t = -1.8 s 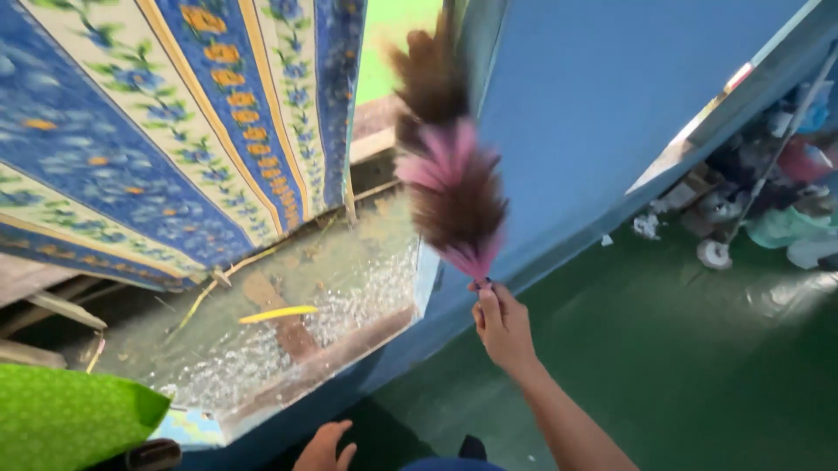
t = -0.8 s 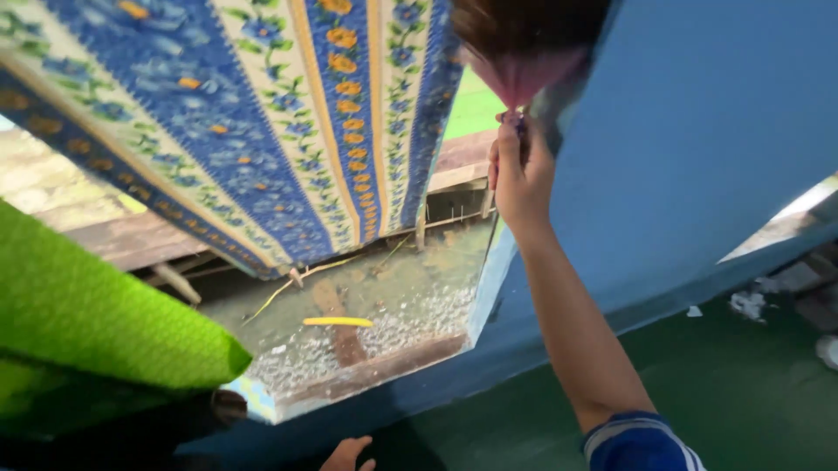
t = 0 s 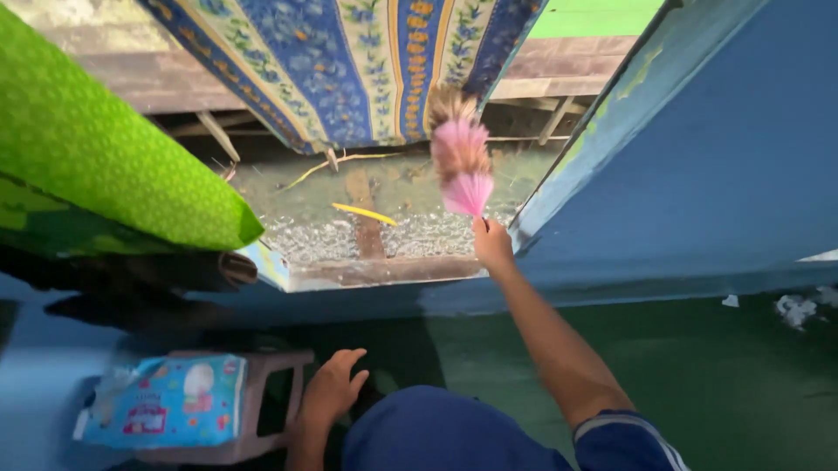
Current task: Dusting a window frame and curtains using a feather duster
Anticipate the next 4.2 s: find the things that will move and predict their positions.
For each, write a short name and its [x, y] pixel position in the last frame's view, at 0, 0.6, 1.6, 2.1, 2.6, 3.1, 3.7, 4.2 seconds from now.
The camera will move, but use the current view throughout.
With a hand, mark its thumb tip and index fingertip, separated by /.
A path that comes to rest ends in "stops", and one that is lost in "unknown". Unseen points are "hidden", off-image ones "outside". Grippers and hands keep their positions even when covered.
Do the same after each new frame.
pink and brown feather duster: [460, 154] [373, 161] [277, 221] [242, 179] [174, 91] [107, 65] [186, 9] outside
green patterned tote bag: [98, 164] [98, 164] [98, 164] [67, 157] outside outside outside [6, 128]
brown purse with chain strap: [225, 270] [225, 270] [225, 270] [225, 270] [225, 270] [225, 270] [225, 270] [192, 272]
black shoulder bag: [131, 304] [131, 304] [131, 304] [131, 304] [131, 304] [131, 304] [131, 304] [166, 324]
left hand: [364, 373]/[363, 352] [314, 388]/[310, 370] [331, 301]/[328, 286] [225, 190]/[166, 136] [82, 211]/outside [109, 205]/[5, 177] [2, 242]/outside [107, 247]/outside
right hand: [478, 219]/[473, 236] [383, 189]/[381, 195] [343, 251]/[352, 267] [353, 246]/[343, 251] [292, 206]/[298, 203] [249, 182]/[261, 195] [228, 215]/[249, 191] [200, 218]/[229, 195]

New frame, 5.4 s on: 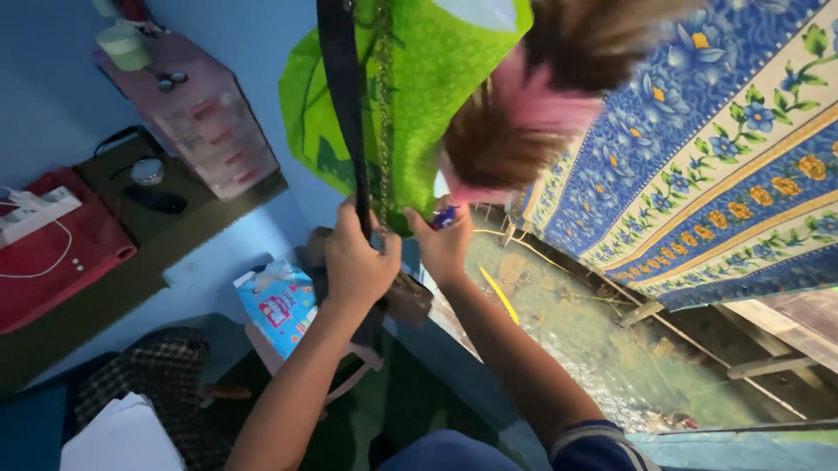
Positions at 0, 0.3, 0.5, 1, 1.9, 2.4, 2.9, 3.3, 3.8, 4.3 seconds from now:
pink and brown feather duster: [537, 98] [474, 110] [532, 111] [490, 87] [537, 29] [480, 218] [493, 311] [494, 296] [494, 278] [495, 259]
green patterned tote bag: [406, 92] [396, 79] [388, 74] [356, 75] [428, 191] stops
brown purse with chain strap: [403, 294] [424, 298] [424, 264] [441, 242] [490, 248] stops
black shoulder bag: [354, 301] [382, 300] [385, 277] [371, 241] [449, 257] stops
left hand: [380, 229]/[368, 206] [405, 206]/[381, 179] [410, 191]/[372, 169] [443, 208]/[366, 166] [441, 344]/[394, 308] [468, 328]/[458, 294] [488, 285]/[461, 256] [402, 267]/[405, 239] [452, 293]/[429, 250] [446, 325]/[427, 287]
right hand: [413, 209]/[442, 210] [390, 200]/[411, 202] [463, 217]/[455, 238] [492, 206]/[490, 215] [537, 113]/[532, 129] [506, 306]/[514, 310] [516, 388]/[521, 393] [485, 335]/[486, 340] [480, 343]/[480, 350] [491, 343]/[491, 349]

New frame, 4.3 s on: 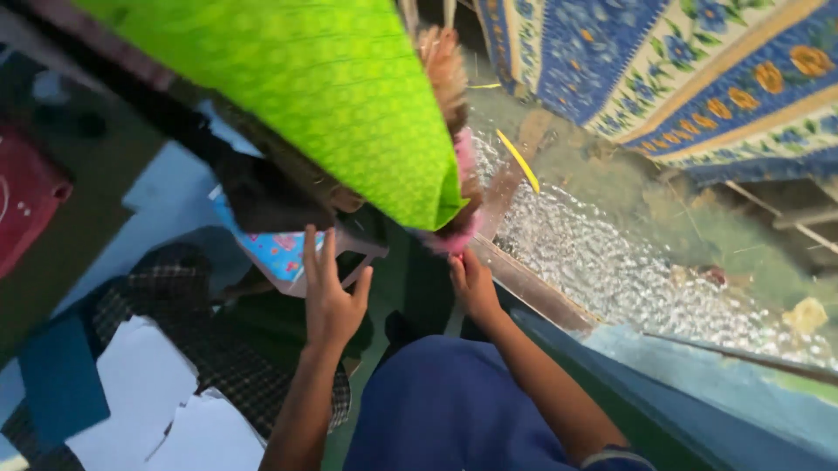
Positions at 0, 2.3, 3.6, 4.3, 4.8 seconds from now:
pink and brown feather duster: [456, 157] [481, 129] [475, 151] [414, 208] [217, 206]
green patterned tote bag: [314, 92] outside hidden hidden hidden
brown purse with chain strap: [327, 190] [310, 185] hidden hidden hidden
black shoulder bag: [262, 194] [243, 174] hidden hidden hidden
right hand: [451, 259]/[454, 264] [488, 249]/[485, 266] [490, 265]/[487, 283] [430, 307]/[439, 320] [270, 295]/[296, 306]

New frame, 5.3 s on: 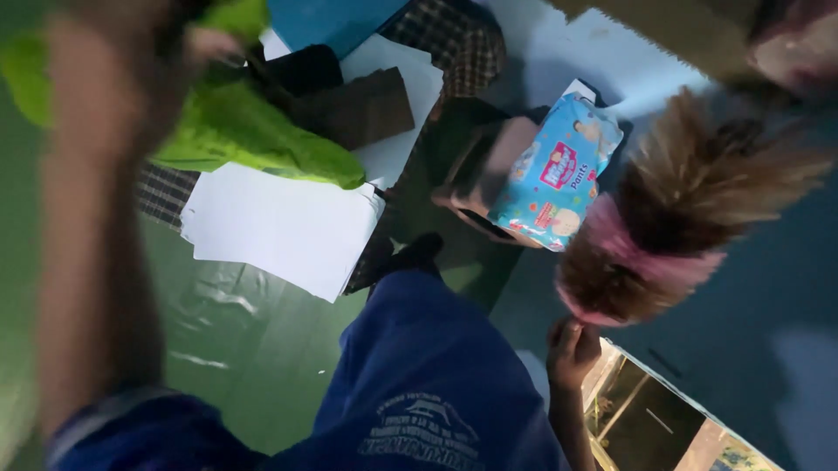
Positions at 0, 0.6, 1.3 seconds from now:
pink and brown feather duster: [655, 229] [602, 233] [570, 430]
green patterned tote bag: hidden [212, 138] [287, 163]
brown purse with chain strap: hidden [373, 106] [401, 145]
right hand: [579, 321]/[558, 335] [549, 327]/[532, 347] outside

